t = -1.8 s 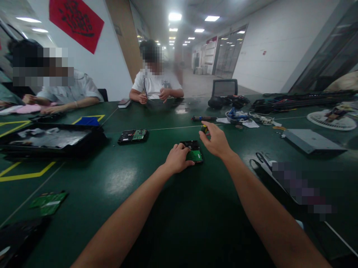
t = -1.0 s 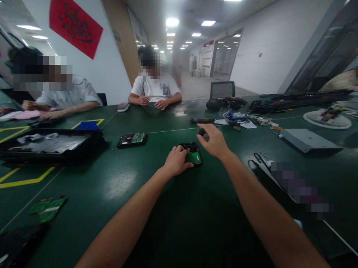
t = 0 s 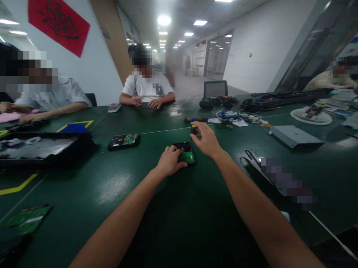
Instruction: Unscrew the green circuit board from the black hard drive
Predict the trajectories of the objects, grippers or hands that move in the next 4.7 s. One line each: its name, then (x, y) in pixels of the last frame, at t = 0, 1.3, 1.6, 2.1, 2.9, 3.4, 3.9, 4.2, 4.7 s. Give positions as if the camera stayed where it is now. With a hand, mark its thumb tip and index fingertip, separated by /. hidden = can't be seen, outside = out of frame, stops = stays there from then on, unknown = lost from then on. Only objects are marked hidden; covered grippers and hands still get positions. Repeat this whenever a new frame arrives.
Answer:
yellow and black screwdriver: (194, 130) (194, 131) (193, 131) (194, 131) (206, 128) (208, 145) stops
right hand: (193, 135)/(190, 124) (194, 135)/(191, 124) (193, 134)/(191, 124) (192, 135)/(192, 124) (203, 130)/(202, 122) (206, 149)/(207, 147) (206, 147)/(207, 146) (206, 148)/(207, 148) (205, 149)/(207, 149)

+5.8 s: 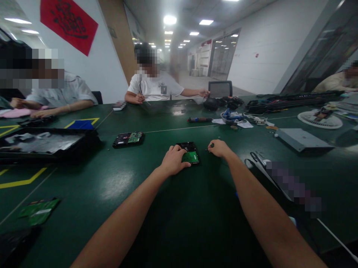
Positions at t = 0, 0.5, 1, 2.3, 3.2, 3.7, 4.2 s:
yellow and black screwdriver: (212, 145) (212, 146) (213, 145) (202, 133) (200, 133) stops
right hand: (210, 149)/(209, 148) (209, 150)/(211, 150) (211, 148)/(210, 148) (198, 135)/(199, 129) (197, 135)/(195, 128) stops

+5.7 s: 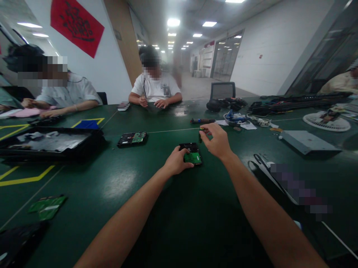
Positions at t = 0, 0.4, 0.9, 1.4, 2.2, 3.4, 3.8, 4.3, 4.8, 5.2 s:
yellow and black screwdriver: (201, 134) (200, 134) (201, 134) (204, 132) (209, 126) (265, 172) (257, 170) (233, 179) (224, 150) (223, 149)
right hand: (202, 132)/(201, 128) (202, 132)/(201, 129) (203, 132)/(201, 128) (202, 133)/(203, 128) (206, 126)/(210, 115) (259, 168)/(260, 170) (250, 165)/(250, 163) (224, 164)/(219, 161) (218, 137)/(218, 137) (224, 139)/(221, 141)

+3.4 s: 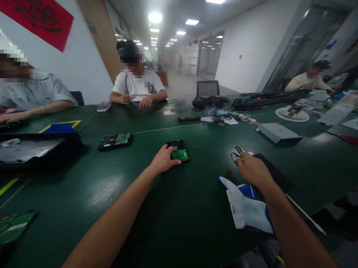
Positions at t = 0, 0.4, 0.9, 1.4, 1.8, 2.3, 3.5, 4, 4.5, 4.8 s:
yellow and black screwdriver: (243, 161) (236, 159) (216, 170) (208, 144) (207, 144) (207, 144) (185, 150) hidden hidden hidden
right hand: (238, 158)/(240, 159) (230, 155)/(231, 154) (208, 156)/(204, 154) (202, 132)/(202, 132) (207, 134)/(206, 136) (195, 137)/(200, 139) (182, 161)/(178, 150) stops

